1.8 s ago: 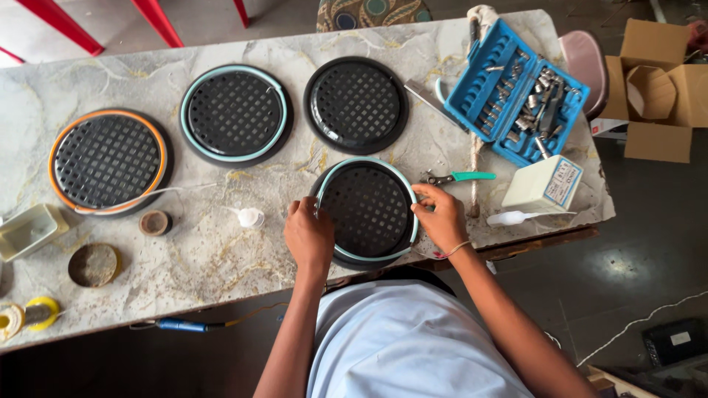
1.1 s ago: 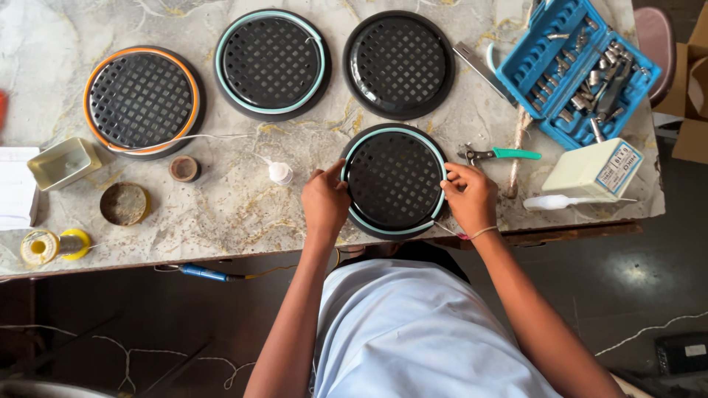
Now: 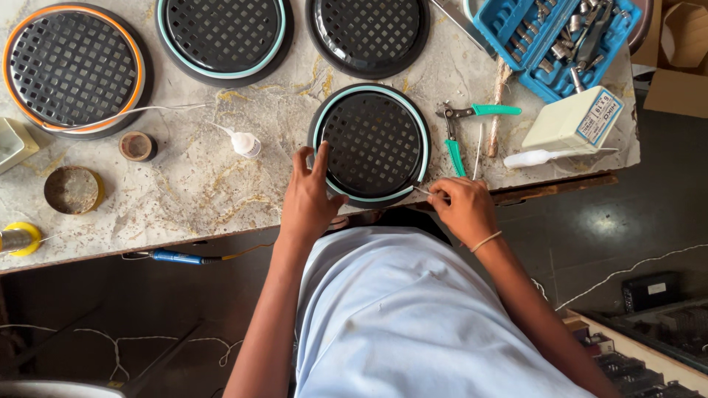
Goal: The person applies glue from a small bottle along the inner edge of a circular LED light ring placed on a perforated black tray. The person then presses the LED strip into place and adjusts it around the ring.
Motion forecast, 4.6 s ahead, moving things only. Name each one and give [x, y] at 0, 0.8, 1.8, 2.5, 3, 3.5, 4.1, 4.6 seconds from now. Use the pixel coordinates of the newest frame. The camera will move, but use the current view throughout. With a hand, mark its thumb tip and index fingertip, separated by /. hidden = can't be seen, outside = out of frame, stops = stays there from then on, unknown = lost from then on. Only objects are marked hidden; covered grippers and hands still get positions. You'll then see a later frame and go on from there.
left hand: [344, 201]/[323, 142] [348, 204]/[325, 147] [386, 205]/[388, 187] [393, 207]/[406, 192] [394, 207]/[404, 190] [394, 202]/[397, 188] [394, 202]/[398, 185] [396, 208]/[406, 177]
right hand: [428, 198]/[434, 193] [436, 181]/[436, 177] [418, 167]/[421, 152] [419, 169]/[422, 155] [424, 169]/[425, 157] [418, 168]/[421, 157] [418, 167]/[423, 157] [423, 163]/[427, 156]

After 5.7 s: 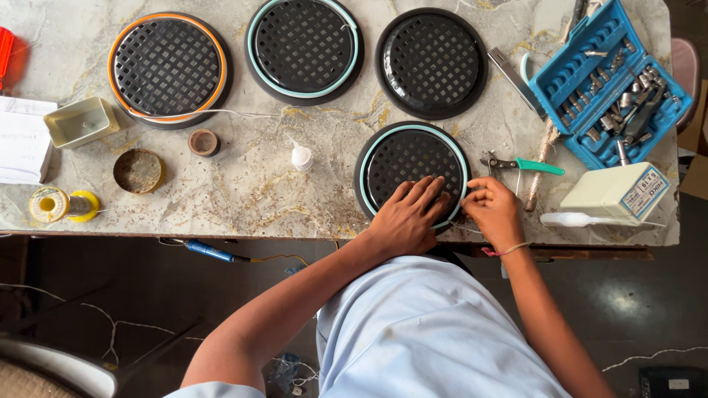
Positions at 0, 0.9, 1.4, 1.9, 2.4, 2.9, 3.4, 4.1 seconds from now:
round black perforated tray: [413, 177] [413, 177] [413, 177] [399, 169] [392, 162] [386, 167] [390, 168] [389, 175]
light blue LED strip ring: [413, 177] [416, 172] [416, 172] [400, 169] [392, 160] [387, 167] [392, 168] [394, 177]
small white glue bottle with long nozzle: [302, 158] [343, 159] [458, 148] [463, 119] [457, 176] [439, 198] [472, 170] [444, 190]
left hand: [433, 236]/[446, 194] [355, 167]/[347, 155] [400, 176]/[385, 162] [356, 182]/[338, 179] [335, 124]/[334, 109] [346, 99]/[344, 90] [336, 126]/[340, 116] [339, 149]/[345, 142]
right hand: [464, 202]/[467, 187] [429, 173]/[430, 146] [464, 167]/[455, 151] [470, 140]/[463, 125] [465, 192]/[458, 179] [447, 216]/[436, 196] [474, 186]/[471, 172] [463, 201]/[448, 185]

